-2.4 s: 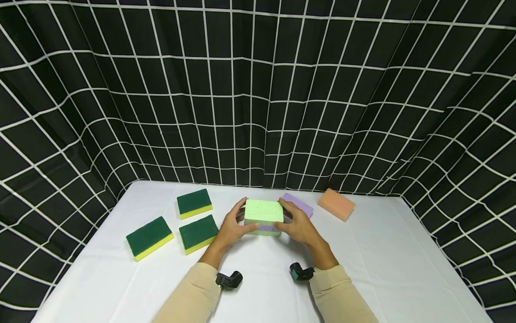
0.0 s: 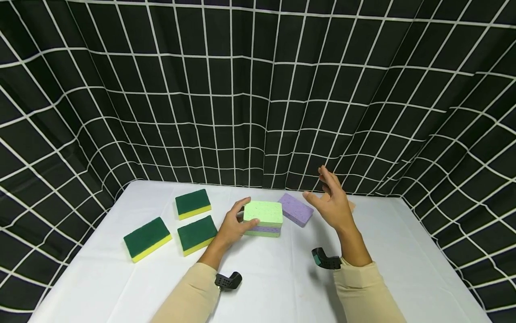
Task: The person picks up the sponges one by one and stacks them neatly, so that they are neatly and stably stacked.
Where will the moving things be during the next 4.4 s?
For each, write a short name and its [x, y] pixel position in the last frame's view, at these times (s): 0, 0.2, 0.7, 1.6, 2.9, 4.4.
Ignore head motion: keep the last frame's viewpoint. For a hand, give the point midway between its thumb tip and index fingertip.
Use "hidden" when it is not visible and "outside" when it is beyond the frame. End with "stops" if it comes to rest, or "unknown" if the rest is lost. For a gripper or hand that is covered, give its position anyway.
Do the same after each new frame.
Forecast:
purple sponge: [296, 209] [296, 209] [296, 209] [295, 210] [312, 204] [313, 202]
right hand: [319, 180] [317, 184] [311, 199] [310, 211] [331, 208] [333, 206]

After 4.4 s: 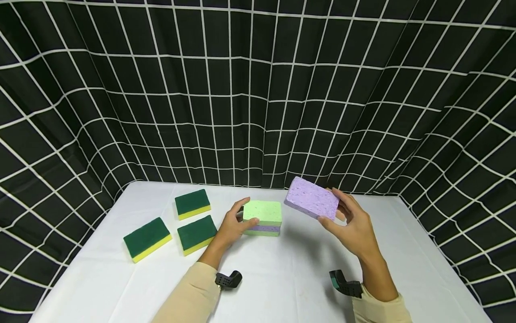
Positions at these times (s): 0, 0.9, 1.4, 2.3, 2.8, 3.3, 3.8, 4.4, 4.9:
purple sponge: [311, 199] [294, 193] [283, 193] [269, 197] [264, 201] [263, 204] stops
right hand: [331, 204] [315, 198] [304, 196] [288, 197] [282, 201] [280, 203] stops

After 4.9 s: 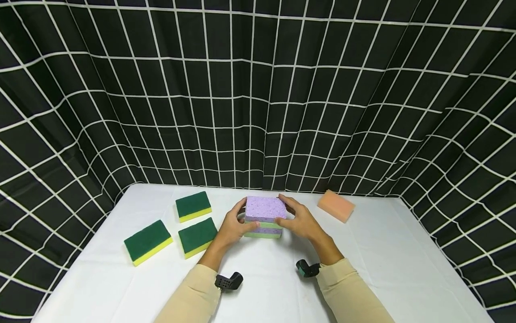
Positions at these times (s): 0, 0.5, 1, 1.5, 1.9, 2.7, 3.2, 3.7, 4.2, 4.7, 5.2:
right hand: [283, 207] [283, 208] [282, 207] [284, 206] [290, 198] [330, 177] [349, 171] [356, 177] [352, 193] [349, 204] [353, 207]

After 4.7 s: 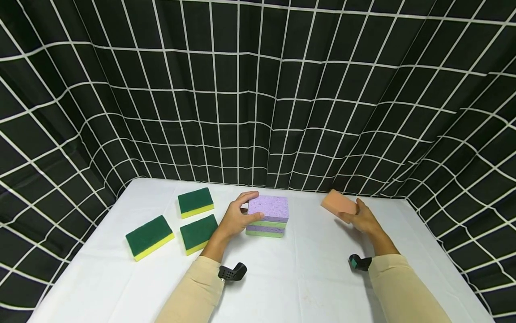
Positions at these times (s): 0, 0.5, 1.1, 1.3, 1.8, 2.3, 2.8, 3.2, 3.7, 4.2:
orange sponge: [339, 205] [340, 205] [351, 202] [354, 201] [359, 200] [352, 199] [339, 195] [320, 195] [300, 192] [278, 192]
right hand: [354, 205] [358, 208] [368, 206] [372, 204] [376, 203] [370, 201] [359, 198] [344, 196] [326, 193] [303, 192]

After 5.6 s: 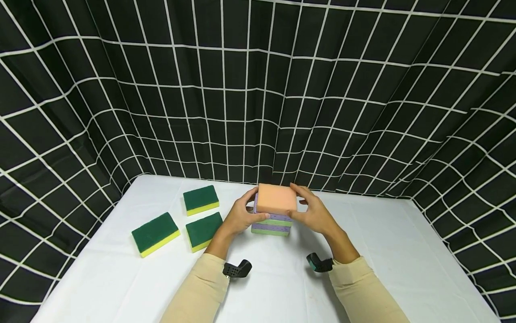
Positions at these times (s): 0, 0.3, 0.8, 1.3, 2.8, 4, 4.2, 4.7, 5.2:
left hand: [269, 200] [269, 201] [269, 200] [269, 201] [224, 189] [154, 216] [149, 221] [152, 233] [149, 234]

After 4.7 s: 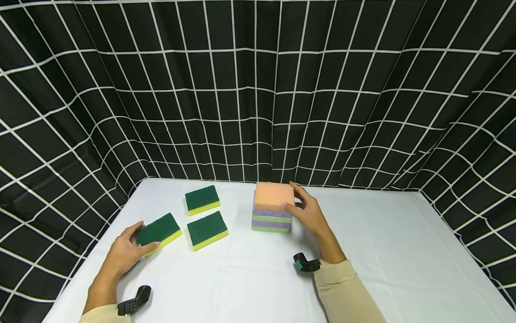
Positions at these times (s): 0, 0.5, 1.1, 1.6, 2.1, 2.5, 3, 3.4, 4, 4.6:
green and yellow scouring sponge: [159, 233] [157, 231] [157, 214] [177, 201] [197, 190] [214, 184] [239, 181] [257, 180] [269, 184] [272, 188]
left hand: [154, 233] [151, 233] [154, 218] [170, 205] [190, 191] [208, 184] [233, 179] [251, 177] [263, 179] [268, 183]

